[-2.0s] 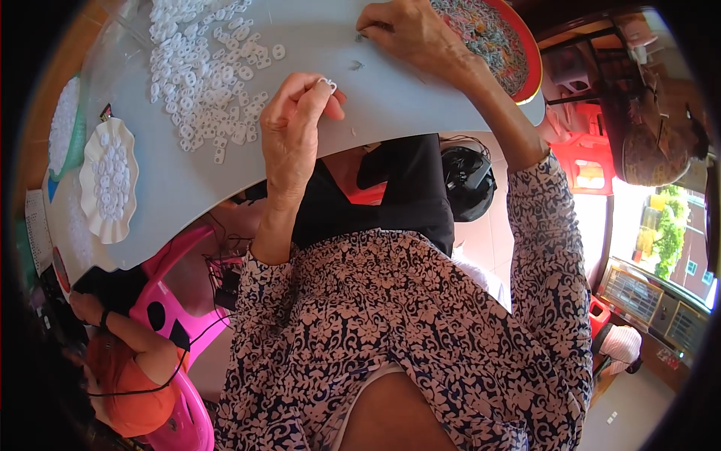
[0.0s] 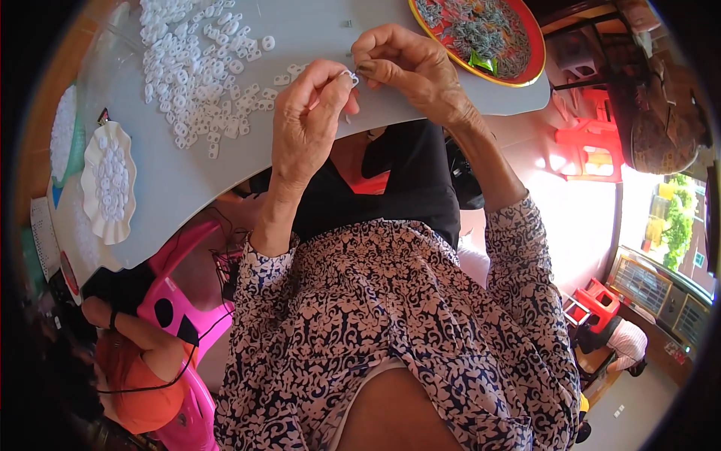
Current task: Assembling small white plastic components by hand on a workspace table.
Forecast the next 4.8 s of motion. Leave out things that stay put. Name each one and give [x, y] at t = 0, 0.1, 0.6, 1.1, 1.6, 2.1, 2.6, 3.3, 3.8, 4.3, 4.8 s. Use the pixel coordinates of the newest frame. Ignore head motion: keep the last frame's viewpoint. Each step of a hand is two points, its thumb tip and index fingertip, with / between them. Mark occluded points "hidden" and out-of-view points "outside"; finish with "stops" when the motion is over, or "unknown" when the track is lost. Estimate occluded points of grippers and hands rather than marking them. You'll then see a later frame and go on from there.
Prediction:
flat white plastic plate with holes: [350, 78] [351, 77] [353, 79] [355, 80] [350, 73] [351, 70] [357, 68] [359, 67] [363, 60] [359, 68] [360, 69]
white oval plastic cap: [268, 43] [268, 43] [268, 43] [268, 43] [268, 43] [268, 43] [266, 45] [323, 52] [346, 63] [345, 55] [350, 52]
left hand: [344, 76]/[348, 83] [347, 76]/[350, 83] [353, 77]/[354, 84] [358, 84]/[359, 89] [350, 75]/[354, 77] [352, 75]/[355, 79] [252, 47]/[264, 34] [311, 48]/[330, 47] [342, 59]/[341, 50] [337, 38]/[350, 37] [349, 38]/[354, 36]
right hand: [366, 64]/[357, 55] [368, 66]/[358, 47] [366, 71]/[361, 50] [364, 71]/[361, 72] [361, 63]/[356, 64] [361, 70]/[357, 70] [365, 66]/[363, 67] [367, 62]/[358, 62] [373, 57]/[362, 54] stops

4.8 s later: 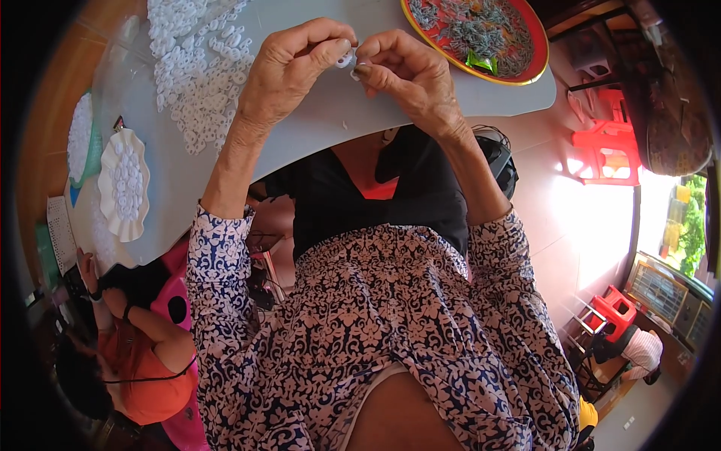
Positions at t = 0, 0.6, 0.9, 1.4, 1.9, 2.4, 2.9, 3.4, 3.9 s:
flat white plastic plate with holes: [356, 74] [363, 62] [355, 67] [352, 72] [354, 70] [355, 72] [357, 74] [357, 76] [357, 70]
white oval plastic cap: [346, 59] [358, 49] [352, 54] [353, 59] [354, 60] [357, 64] stops
left hand: [343, 45]/[349, 43] [357, 53]/[349, 59] [344, 52]/[337, 66] [343, 59]/[337, 77] [341, 58]/[337, 75] [346, 59]/[344, 80] [346, 62]/[342, 80] [345, 63]/[343, 82] [357, 78]/[344, 86]
right hand: [362, 68]/[358, 57] [371, 62]/[371, 49] [366, 65]/[366, 53] [363, 69]/[363, 53] [353, 84]/[349, 51] [350, 84]/[357, 62] [355, 82]/[362, 70] [366, 71]/[360, 67] [366, 71]/[365, 68]

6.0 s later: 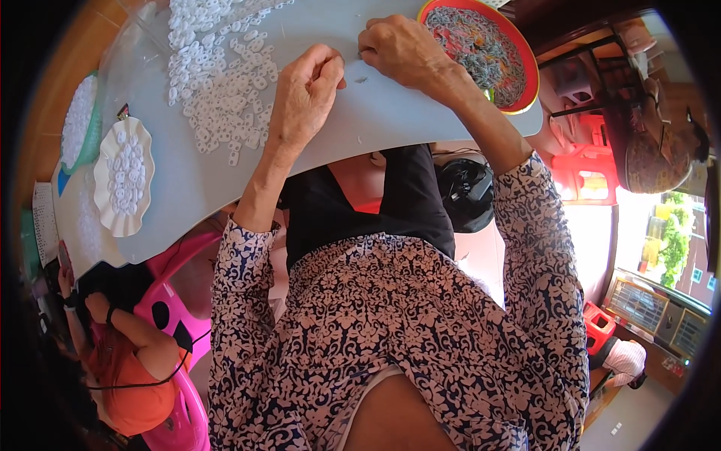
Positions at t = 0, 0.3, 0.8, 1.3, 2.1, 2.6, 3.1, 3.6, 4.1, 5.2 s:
small metal spring: [360, 56] [359, 52] [346, 52] [347, 53] [353, 46] hidden hidden hidden hidden hidden
small metal spring: [360, 80] [360, 80] [360, 80] [360, 80] [360, 80] [360, 80] [353, 67] [362, 60] [357, 65] hidden
left hand: [338, 60]/[339, 69] [336, 57]/[336, 64] [336, 55]/[334, 57] [335, 58]/[337, 62] [341, 62]/[342, 66] [337, 71]/[336, 65] [341, 71]/[343, 63] [351, 64]/[354, 66] [344, 69]/[346, 72] [359, 133]/[359, 128]
right hand: [370, 50]/[371, 45] [369, 49]/[366, 43] [356, 51]/[349, 48] [355, 52]/[350, 48] [359, 50]/[354, 51] [371, 63]/[368, 61] [369, 73]/[366, 69] [368, 60]/[358, 50] [373, 64]/[366, 51] [291, 70]/[282, 65]

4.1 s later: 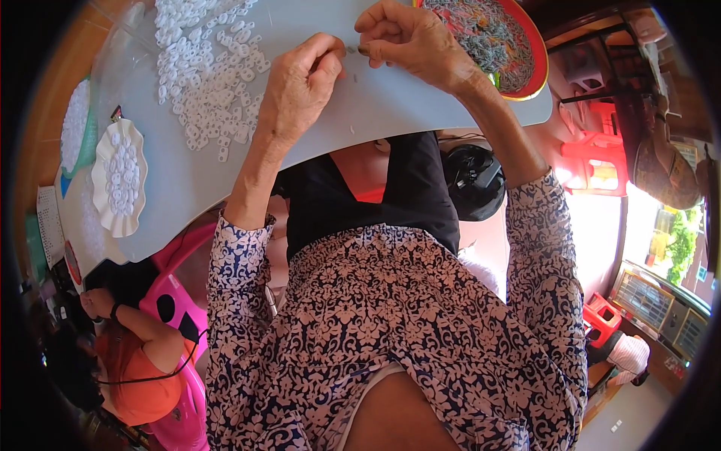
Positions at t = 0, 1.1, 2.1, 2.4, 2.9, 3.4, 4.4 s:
flat white plastic plate with holes: hidden [275, 66] [322, 69] [334, 78] [354, 92] [335, 87] [349, 82]
left hand: [339, 53]/[342, 56] [356, 120]/[356, 115] [296, 65]/[322, 82] [314, 74]/[337, 89] [336, 88]/[348, 94] [326, 83]/[335, 89] [343, 82]/[352, 87]
right hand: [371, 47]/[363, 33] [285, 57]/[275, 52] [327, 65]/[319, 50] [345, 76]/[335, 67] [376, 85]/[363, 76] [453, 22]/[443, 17] [370, 80]/[366, 81]

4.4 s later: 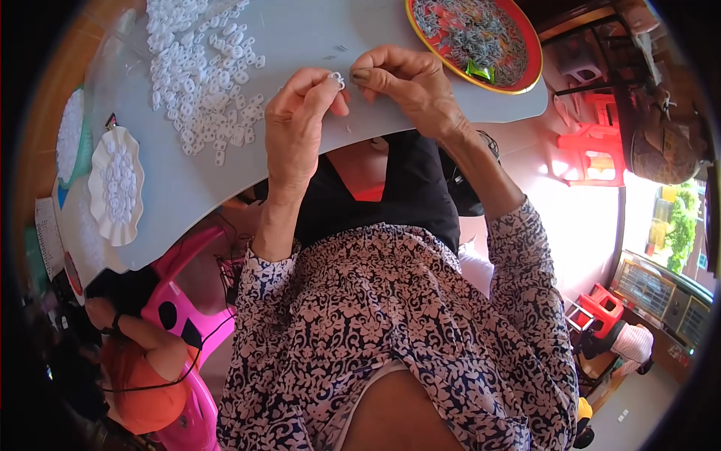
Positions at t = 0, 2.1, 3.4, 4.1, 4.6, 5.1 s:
flat white plastic plate with holes: [337, 80] [353, 80] [363, 80] [359, 81] [362, 81] [357, 74]
white oval plastic cap: hidden hidden hidden hidden [271, 57] [350, 55]
left hand: [331, 80]/[340, 84] [352, 78]/[360, 87] [366, 85]/[367, 94] [233, 81]/[240, 59] [265, 61]/[272, 53] [343, 50]/[348, 45]
right hand: [358, 77]/[355, 78] [366, 69]/[363, 73] [370, 74]/[369, 77] [366, 79]/[366, 77] [368, 76]/[367, 75] [370, 69]/[368, 58]

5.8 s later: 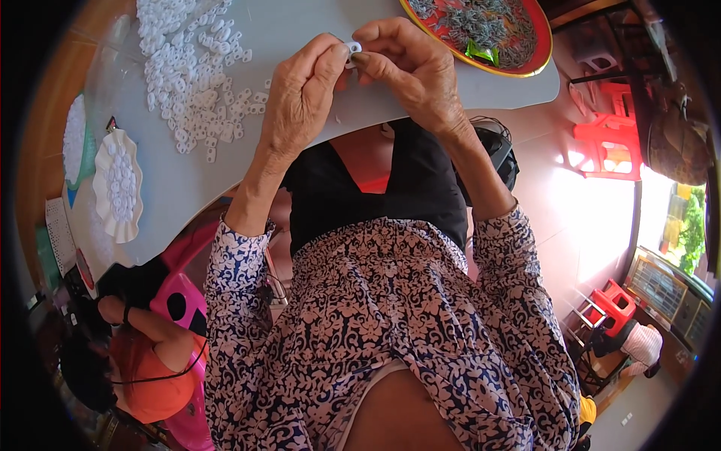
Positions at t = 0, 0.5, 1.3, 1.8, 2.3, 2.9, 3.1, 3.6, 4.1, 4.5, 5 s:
flat white plastic plate with holes: [350, 62] [354, 61] [359, 60] [360, 29] hidden hidden hidden hidden hidden hidden hidden
white oval plastic cap: [353, 48] [355, 54] [361, 57] [358, 26] hidden hidden hidden hidden hidden hidden hidden
flat white plastic plate with holes: hidden hidden hidden hidden hidden [236, 65] [236, 65] [256, 70] [273, 71] [282, 63] [288, 66]
left hand: [342, 43]/[343, 54] [345, 47]/[341, 65] [353, 58]/[351, 65] [340, 64]/[342, 79] [309, 81]/[329, 101] [333, 87]/[347, 110] [339, 86]/[352, 106] [335, 84]/[347, 98] [264, 66]/[295, 83] [284, 59]/[305, 67] [295, 65]/[311, 69]
right hand: [361, 57]/[358, 37] [349, 75]/[352, 48] [360, 66]/[359, 56] [371, 16]/[370, 10] outside [251, 47]/[243, 45] [266, 38]/[262, 34] [273, 60]/[271, 56] [291, 50]/[291, 44] [319, 51]/[310, 44] [334, 19]/[331, 19]

